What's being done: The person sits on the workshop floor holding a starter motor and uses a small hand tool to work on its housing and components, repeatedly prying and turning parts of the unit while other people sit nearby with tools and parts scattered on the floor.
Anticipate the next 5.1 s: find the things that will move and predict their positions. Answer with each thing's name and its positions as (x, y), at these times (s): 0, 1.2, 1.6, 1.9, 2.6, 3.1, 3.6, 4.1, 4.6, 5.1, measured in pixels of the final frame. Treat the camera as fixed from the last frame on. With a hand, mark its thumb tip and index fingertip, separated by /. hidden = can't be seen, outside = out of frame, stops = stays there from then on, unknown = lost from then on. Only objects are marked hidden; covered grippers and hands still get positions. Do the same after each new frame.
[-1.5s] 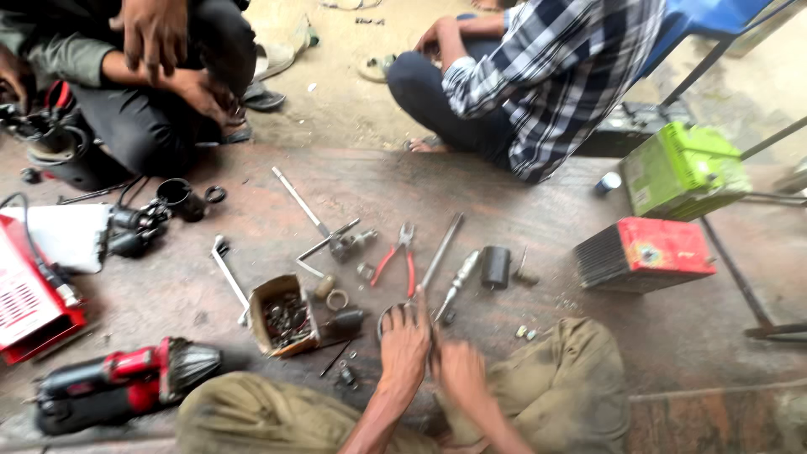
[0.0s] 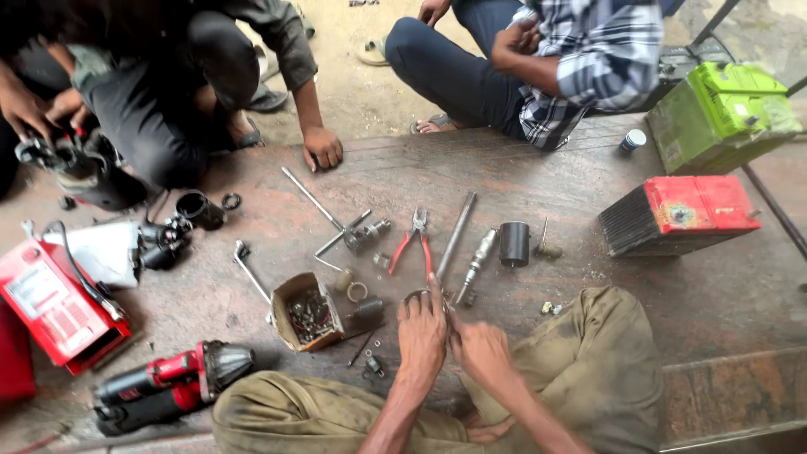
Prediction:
silver metal starter motor housing: (432, 311) (430, 310) (435, 309) (434, 308) (436, 306) (432, 304) (404, 295) (403, 295) (429, 299) (460, 303)
thin red hacksaw blade: (449, 320) (447, 316) (455, 319) (452, 310) (460, 314) (472, 337) (435, 304) (672, 96) (449, 235) (560, 0)
left hand: (435, 322)/(426, 276) (430, 328)/(424, 279) (436, 329)/(430, 279) (438, 328)/(431, 278) (443, 318)/(433, 274) (427, 322)/(425, 275) (403, 284)/(406, 249) (401, 312)/(395, 249) (432, 321)/(420, 269) (463, 322)/(474, 277)
right hand: (453, 334)/(447, 305) (450, 330)/(447, 301) (462, 336)/(451, 300) (454, 317)/(448, 298) (463, 320)/(456, 298) (473, 335)/(470, 315) (435, 303)/(434, 288) (663, 147)/(679, 71) (450, 249)/(443, 203) (545, 32)/outside

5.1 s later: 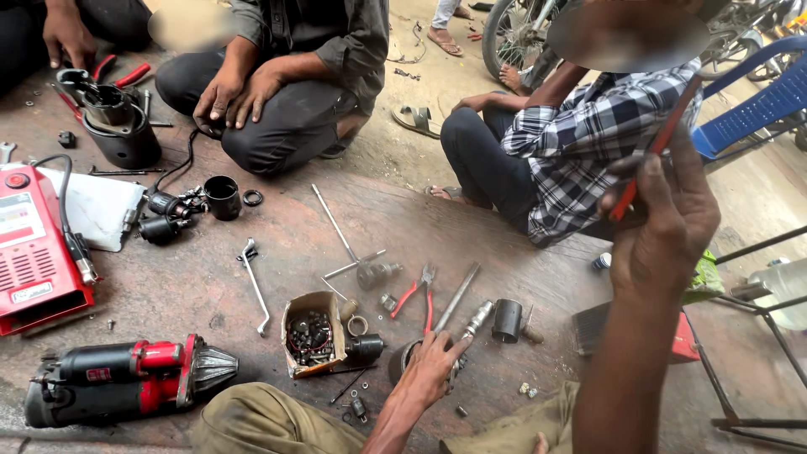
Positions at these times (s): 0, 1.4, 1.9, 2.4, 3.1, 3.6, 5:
silver metal starter motor housing: (446, 363) (421, 356) (423, 349) (422, 357) (432, 352) (426, 356) (421, 348)
thin red hacksaw blade: (656, 149) (467, 371) (461, 373) (457, 376) (460, 376) (454, 378) (441, 372)
left hand: (443, 384)/(466, 341) (423, 352)/(397, 321) (412, 346)/(395, 327) (422, 389)/(409, 344) (438, 373)/(419, 316) (433, 383)/(414, 323) (438, 378)/(410, 318)
right hand: (641, 165)/(658, 128) (467, 382)/(469, 355) (462, 387)/(464, 361) (458, 390)/(460, 364) (463, 391)/(465, 365) (456, 393)/(458, 369) (444, 391)/(448, 366)

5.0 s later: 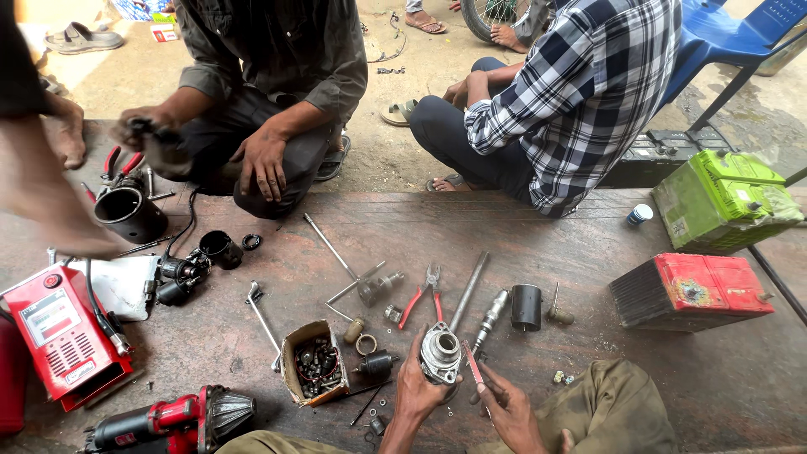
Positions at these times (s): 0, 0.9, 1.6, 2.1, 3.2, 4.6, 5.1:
thin red hacksaw blade: (474, 371) (478, 368) (483, 373) (478, 369) (472, 367) (449, 357) (445, 362)
left hand: (462, 381)/(424, 324) (466, 383)/(433, 325) (466, 381)/(439, 319) (457, 383)/(434, 324) (462, 372)/(427, 319) (460, 366)/(406, 315) (455, 373)/(410, 318)
right hand: (479, 390)/(481, 363) (481, 386)/(483, 358) (484, 387)/(485, 358) (483, 386)/(483, 360) (482, 382)/(482, 358) (456, 379)/(448, 355) (454, 378)/(449, 353)

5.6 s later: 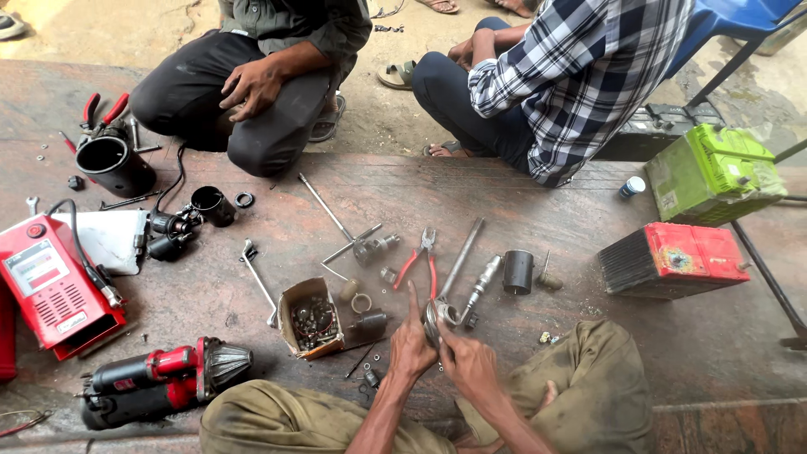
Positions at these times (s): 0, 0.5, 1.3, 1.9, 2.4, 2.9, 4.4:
left hand: (438, 334)/(403, 281) (442, 334)/(404, 282) (441, 337)/(403, 284) (438, 333)/(400, 283) (437, 337)/(402, 284) (446, 335)/(421, 285) (425, 363)/(424, 297)
right hand: (442, 342)/(438, 317) (440, 341)/(437, 318) (443, 340)/(437, 316) (453, 349)/(442, 321) (453, 347)/(443, 319) (458, 352)/(452, 321) (448, 363)/(447, 335)

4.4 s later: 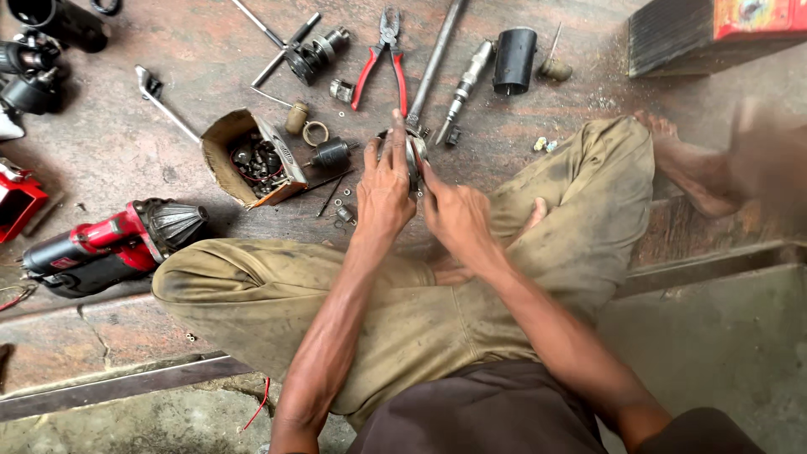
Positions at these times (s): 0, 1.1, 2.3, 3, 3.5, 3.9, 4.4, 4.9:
silver metal starter motor housing: (406, 154) (403, 158) (391, 154) (388, 153) (397, 155) (392, 158) (398, 156) (398, 157)
left hand: (404, 189)/(390, 115) (416, 195)/(376, 115) (400, 195)/(373, 126) (414, 188)/(377, 124) (412, 191)/(373, 120) (403, 201)/(366, 126) (414, 178)/(376, 120) (417, 189)/(375, 120)
right hand: (426, 188)/(424, 157) (443, 221)/(443, 217) (414, 190)/(417, 186) (408, 156)/(412, 155) (449, 209)/(437, 186) (426, 203)/(420, 169) (420, 198)/(415, 169) (428, 178)/(419, 147)

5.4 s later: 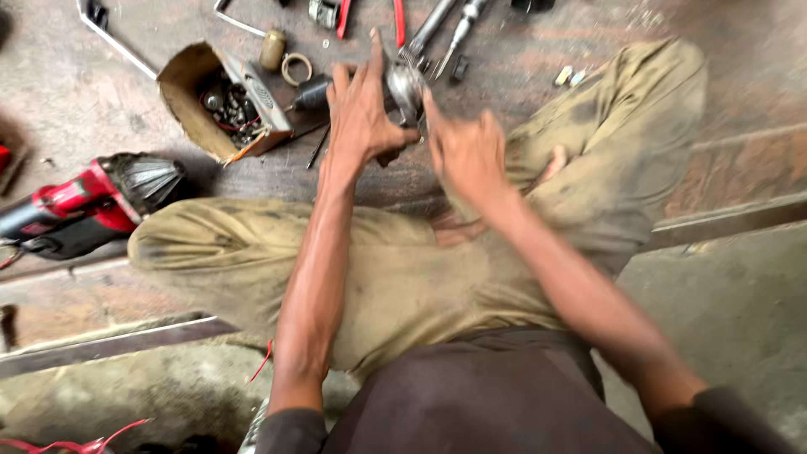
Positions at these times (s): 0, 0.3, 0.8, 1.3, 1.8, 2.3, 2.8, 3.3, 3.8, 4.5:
silver metal starter motor housing: (398, 93) (388, 89) (385, 88) (382, 102) (391, 105) (376, 96) (384, 100) (367, 97) (374, 107) (397, 95)
thin red hacksaw blade: (424, 96) (410, 75) (411, 79) (411, 110) (419, 110) (404, 83) (409, 107) (399, 83) (463, 97) (425, 105)
left hand: (412, 136)/(366, 31) (399, 110)/(351, 25) (399, 128)/(357, 28) (404, 140)/(369, 57) (407, 139)/(391, 64) (399, 132)/(376, 57) (405, 135)/(379, 58) (392, 131)/(369, 58) (399, 147)/(368, 77) (414, 128)/(381, 55)
right hand: (430, 126)/(420, 84) (424, 121)/(416, 80) (422, 120)/(416, 82) (423, 145)/(417, 112) (423, 130)/(416, 92) (407, 108)/(402, 83) (420, 126)/(408, 90) (402, 108)/(394, 78) (472, 125)/(472, 84) (437, 135)/(430, 99)

